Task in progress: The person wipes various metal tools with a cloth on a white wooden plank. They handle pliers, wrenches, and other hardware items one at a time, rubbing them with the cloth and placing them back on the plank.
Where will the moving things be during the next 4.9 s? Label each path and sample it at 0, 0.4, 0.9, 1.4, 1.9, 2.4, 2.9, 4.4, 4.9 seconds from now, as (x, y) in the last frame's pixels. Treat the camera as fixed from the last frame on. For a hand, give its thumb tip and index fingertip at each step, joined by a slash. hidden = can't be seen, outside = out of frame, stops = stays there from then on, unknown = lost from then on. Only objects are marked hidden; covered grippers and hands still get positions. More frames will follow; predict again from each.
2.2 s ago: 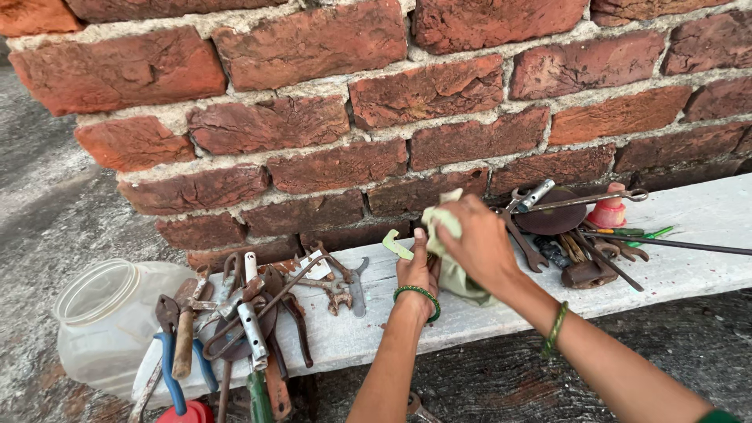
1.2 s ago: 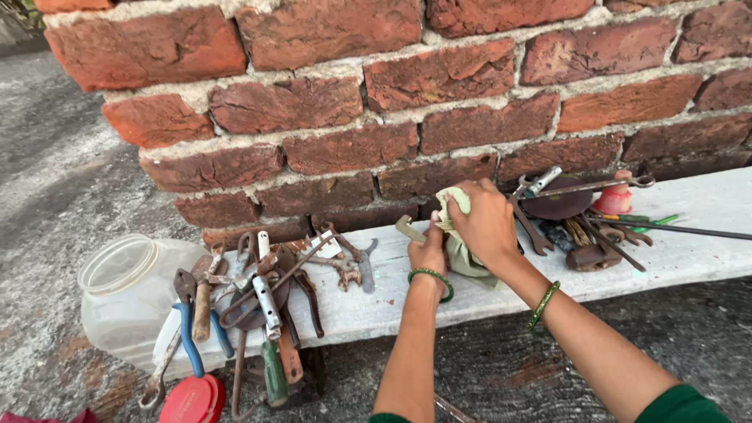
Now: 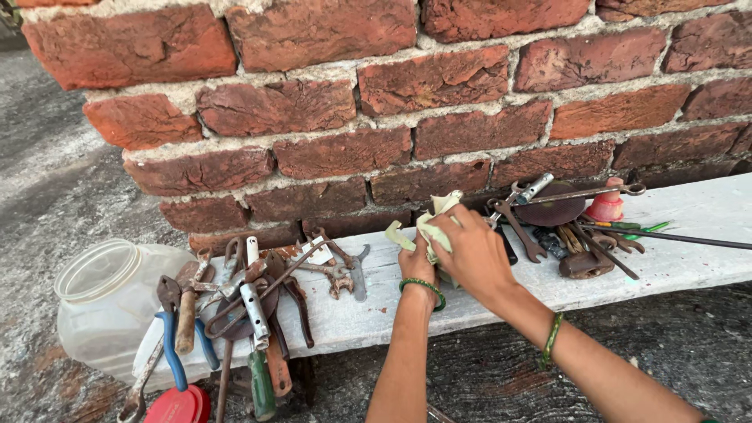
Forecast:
right hand: (434, 240)/(434, 224) (436, 237)/(436, 220) (429, 240)/(431, 225) (437, 238)/(434, 220) (439, 223)/(441, 203) (441, 222)/(440, 209) (429, 235)/(428, 217) (436, 231)/(433, 213) (441, 221)/(440, 203)

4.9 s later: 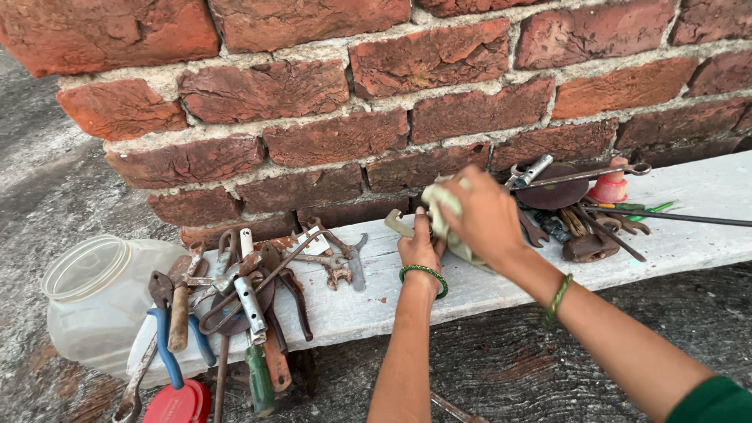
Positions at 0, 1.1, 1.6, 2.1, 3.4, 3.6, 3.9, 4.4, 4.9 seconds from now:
pale green cloth: (447, 219) (483, 222) (471, 224) (464, 222) (434, 226) (463, 225) (435, 221) stops
curved metal bracket with hook: (409, 230) (443, 219) (433, 216) (436, 229) (433, 250) (437, 229) (436, 254) stops
left hand: (418, 212)/(432, 219) (418, 235)/(427, 205) (418, 229)/(417, 211) (417, 233)/(422, 220) (414, 236)/(417, 211) (421, 228)/(422, 219) (421, 234)/(420, 208) stops
right hand: (443, 207)/(441, 189) (493, 195)/(501, 189) (474, 197)/(473, 187) (461, 188)/(464, 179) (434, 217)/(430, 203) (466, 191)/(475, 179) (436, 222)/(432, 203) (431, 220)/(429, 202) (436, 212)/(438, 197)

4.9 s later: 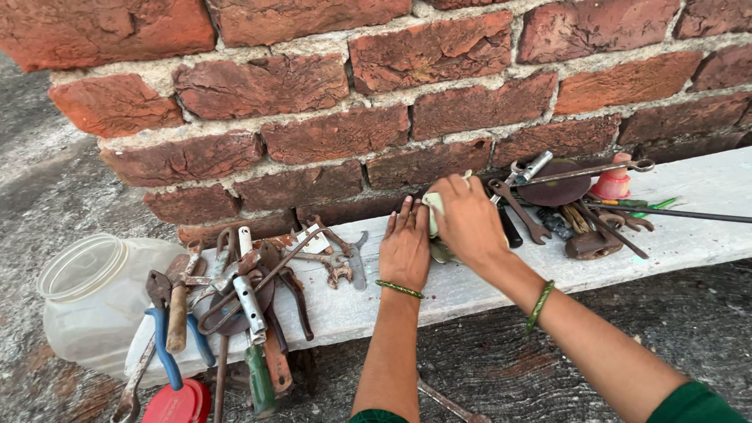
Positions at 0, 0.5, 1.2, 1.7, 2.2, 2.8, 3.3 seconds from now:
pale green cloth: (436, 219) (434, 220) (458, 219) (454, 220) (453, 219) (458, 218) (451, 214)
curved metal bracket with hook: (438, 249) (438, 248) (439, 229) stops
right hand: (438, 209)/(440, 194) (435, 211)/(437, 193) (460, 183)/(467, 176) (457, 187)/(465, 181) (454, 185)/(461, 174) (459, 185)/(468, 174) (457, 221)/(472, 189)

